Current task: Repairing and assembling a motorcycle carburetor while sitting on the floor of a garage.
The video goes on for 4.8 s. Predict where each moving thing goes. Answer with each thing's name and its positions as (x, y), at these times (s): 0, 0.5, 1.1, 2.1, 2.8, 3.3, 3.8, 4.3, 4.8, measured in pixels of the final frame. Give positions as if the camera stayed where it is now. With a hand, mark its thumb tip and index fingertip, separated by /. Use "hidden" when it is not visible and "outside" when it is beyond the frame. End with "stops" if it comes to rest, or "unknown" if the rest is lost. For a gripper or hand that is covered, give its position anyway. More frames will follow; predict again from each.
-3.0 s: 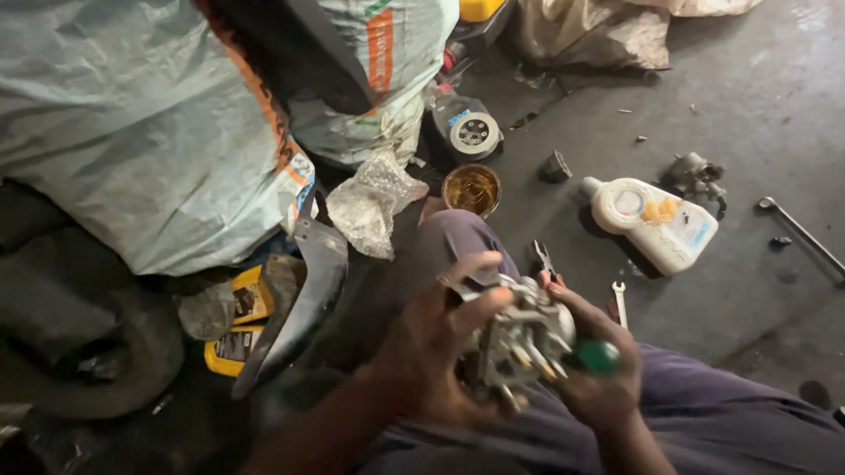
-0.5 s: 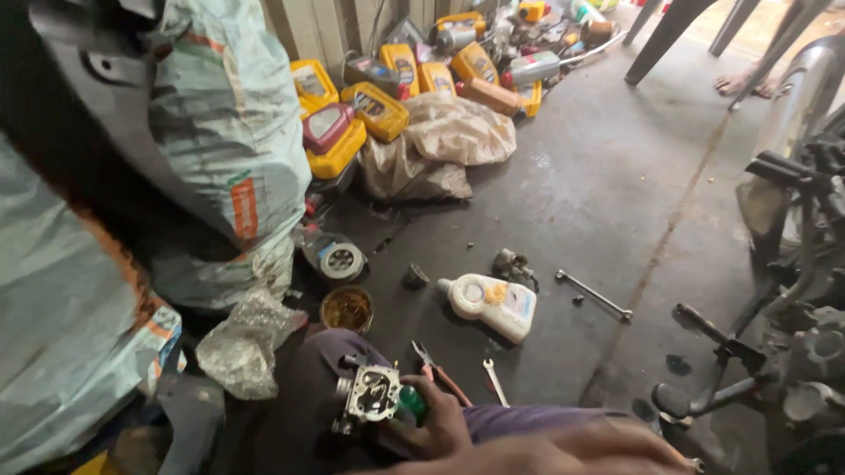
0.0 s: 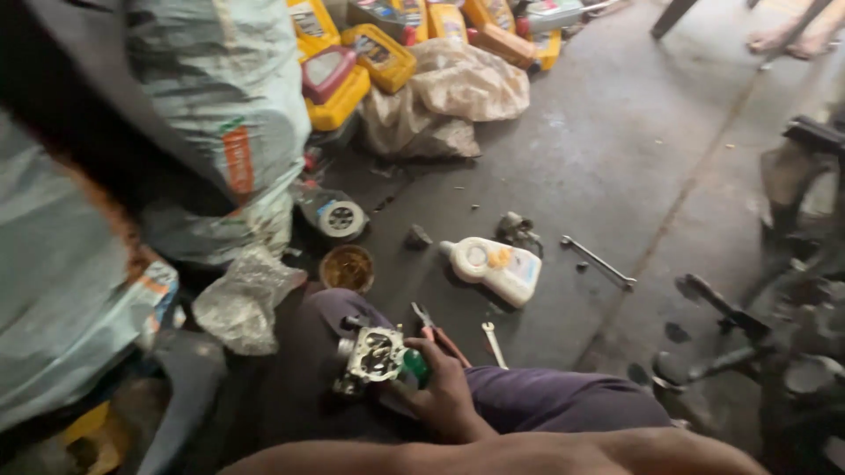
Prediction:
silver metal carburetor body: (372, 358) (374, 359) (374, 352) (344, 355) (287, 378) (284, 383) (284, 388) (346, 400) (343, 408)
screwdriver with green handle and yellow shaft: (413, 365) (414, 366) (416, 362) (399, 369) (398, 464) (427, 441) (446, 427) (423, 408) (391, 412)
right hand: (387, 383)/(404, 346) (383, 384)/(400, 347) (385, 382)/(400, 345) (369, 389)/(383, 344) (388, 442)/(374, 441) (389, 470)/(389, 455) (410, 421)/(405, 408) (386, 426)/(387, 382) (361, 432)/(369, 379)

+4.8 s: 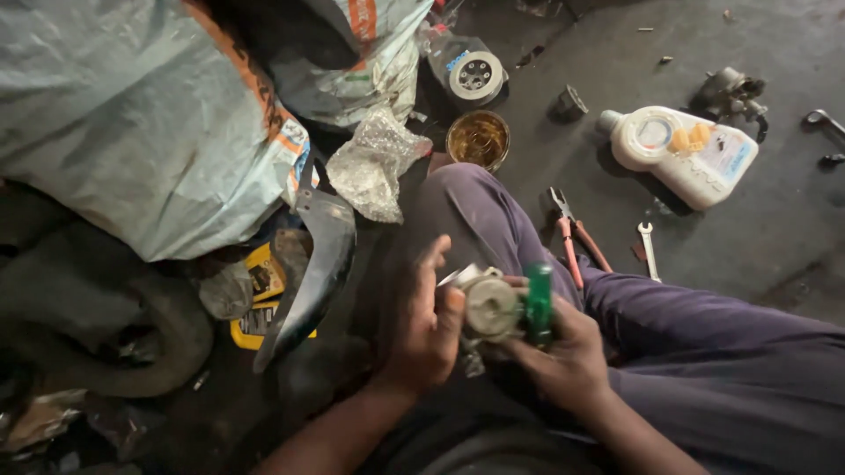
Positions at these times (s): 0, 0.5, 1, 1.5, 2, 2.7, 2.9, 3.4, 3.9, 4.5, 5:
silver metal carburetor body: (486, 310) (481, 315) (454, 276) (432, 284) (441, 277) (447, 259) (451, 260) (447, 244) (449, 237) (446, 231) (446, 243)
screwdriver with green handle and yellow shaft: (537, 323) (602, 273) (585, 277) (679, 315) (587, 331) (578, 266) (592, 269) (587, 290) (596, 280) (586, 282) (587, 287)
left hand: (447, 281)/(453, 247) (474, 271)/(493, 275) (441, 240)/(461, 235) (435, 238)/(440, 238) (445, 229)/(450, 230) (466, 202)/(470, 220) (478, 206)/(477, 224) (478, 184)/(480, 209) (484, 174)/(487, 202) (480, 166)/(484, 198) (478, 181)/(480, 210)
right hand: (502, 335)/(515, 283) (598, 288)/(581, 266) (593, 300)/(577, 272) (670, 320)/(666, 300) (560, 331)/(585, 305) (501, 263)/(502, 251) (509, 263)/(509, 251) (517, 262)/(517, 246) (519, 255)/(515, 244) (513, 253)/(510, 244) (510, 261)/(507, 252)

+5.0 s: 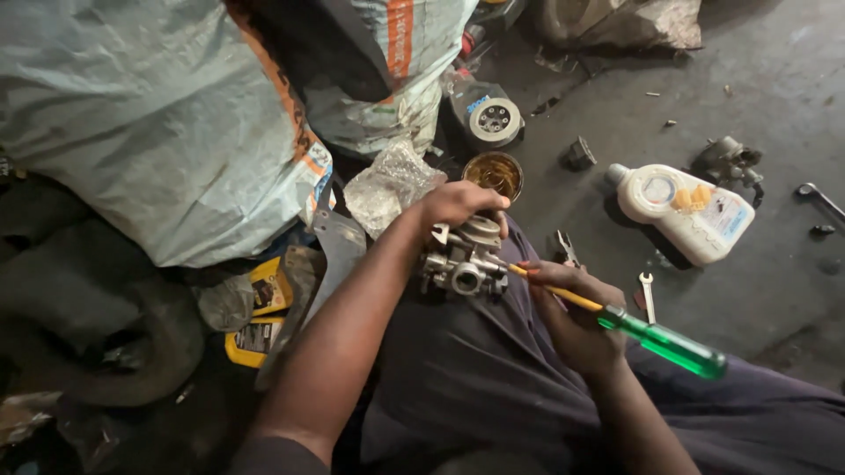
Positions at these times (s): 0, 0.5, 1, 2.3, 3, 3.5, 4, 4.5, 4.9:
silver metal carburetor body: (467, 259) (462, 267) (482, 275) (479, 272) (471, 265) (479, 302) (491, 310) (469, 290) (471, 293)
screwdriver with green handle and yellow shaft: (607, 314) (607, 313) (621, 314) (628, 322) (617, 302) (773, 329) (689, 334) (612, 338) (611, 347)
left hand: (505, 203)/(503, 231) (498, 213)/(501, 237) (511, 225)/(505, 252) (520, 223)/(516, 246) (515, 212)/(511, 238) (501, 213)/(511, 253) (494, 227)/(507, 267) (471, 225)/(477, 251) (471, 226)/(475, 249)
right hand: (533, 282)/(531, 273) (557, 284)/(550, 281) (552, 305)/(552, 294) (551, 302)/(539, 295) (543, 290)/(534, 278) (659, 309)/(642, 297) unknown

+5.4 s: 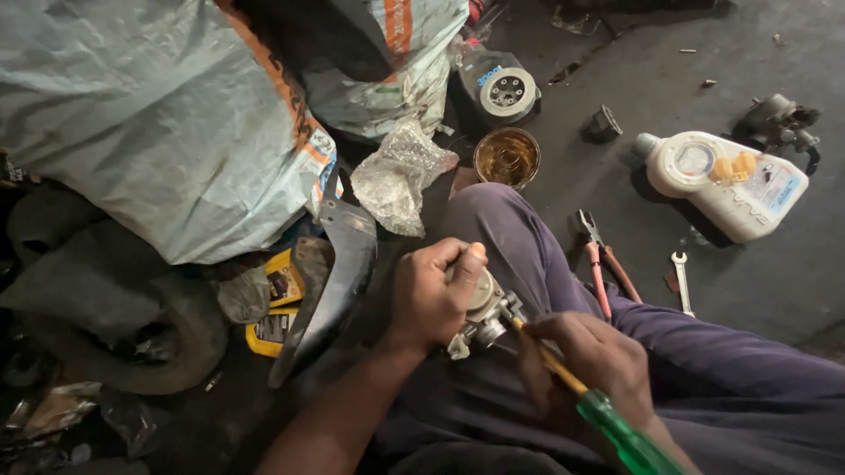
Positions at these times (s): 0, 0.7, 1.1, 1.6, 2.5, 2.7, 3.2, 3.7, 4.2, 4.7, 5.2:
silver metal carburetor body: (482, 313) (480, 312) (480, 305) (473, 303) (460, 285) (465, 279) (461, 308) (467, 335) (474, 320) stops
screwdriver with green handle and yellow shaft: (590, 401) (588, 425) (583, 430) (575, 425) (727, 376) (678, 410) (635, 459) (571, 474) (558, 473) outside outside
left hand: (481, 246)/(479, 264) (473, 244)/(477, 261) (468, 234)/(476, 256) (463, 227)/(477, 256) (435, 207)/(458, 243) (435, 194)/(458, 237) (444, 258)/(456, 271) (433, 315)/(430, 304) (431, 302)/(450, 291) (440, 301)/(453, 290) (441, 302)/(454, 291)
right hand: (519, 348)/(530, 337) (522, 348)/(531, 338) (518, 355)/(521, 343) (515, 359)/(512, 339) (599, 321)/(594, 301) (594, 347)/(588, 332) (534, 393)/(537, 369) (507, 405)/(512, 386) (497, 394)/(500, 377) (498, 387)/(501, 375) (500, 386)/(505, 375)

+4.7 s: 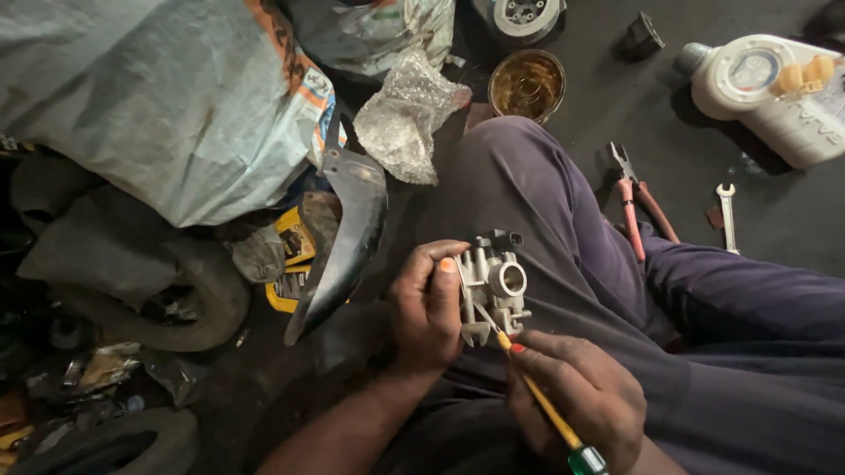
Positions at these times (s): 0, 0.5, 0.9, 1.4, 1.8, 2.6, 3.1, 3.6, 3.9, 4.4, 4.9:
screwdriver with green handle and yellow shaft: (580, 453) (576, 458) (592, 446) (616, 416) (657, 345) (610, 437) (604, 439) (610, 437) (611, 430) (626, 423) (626, 412)
right hand: (512, 354)/(514, 343) (514, 354)/(520, 342) (519, 358)/(525, 349) (529, 348)/(534, 335) (549, 322)/(546, 309) (517, 363)/(521, 350) (522, 354)/(520, 343) (523, 369)/(520, 353) (529, 363)/(518, 342) (518, 357)/(522, 343) (525, 355)/(527, 342)

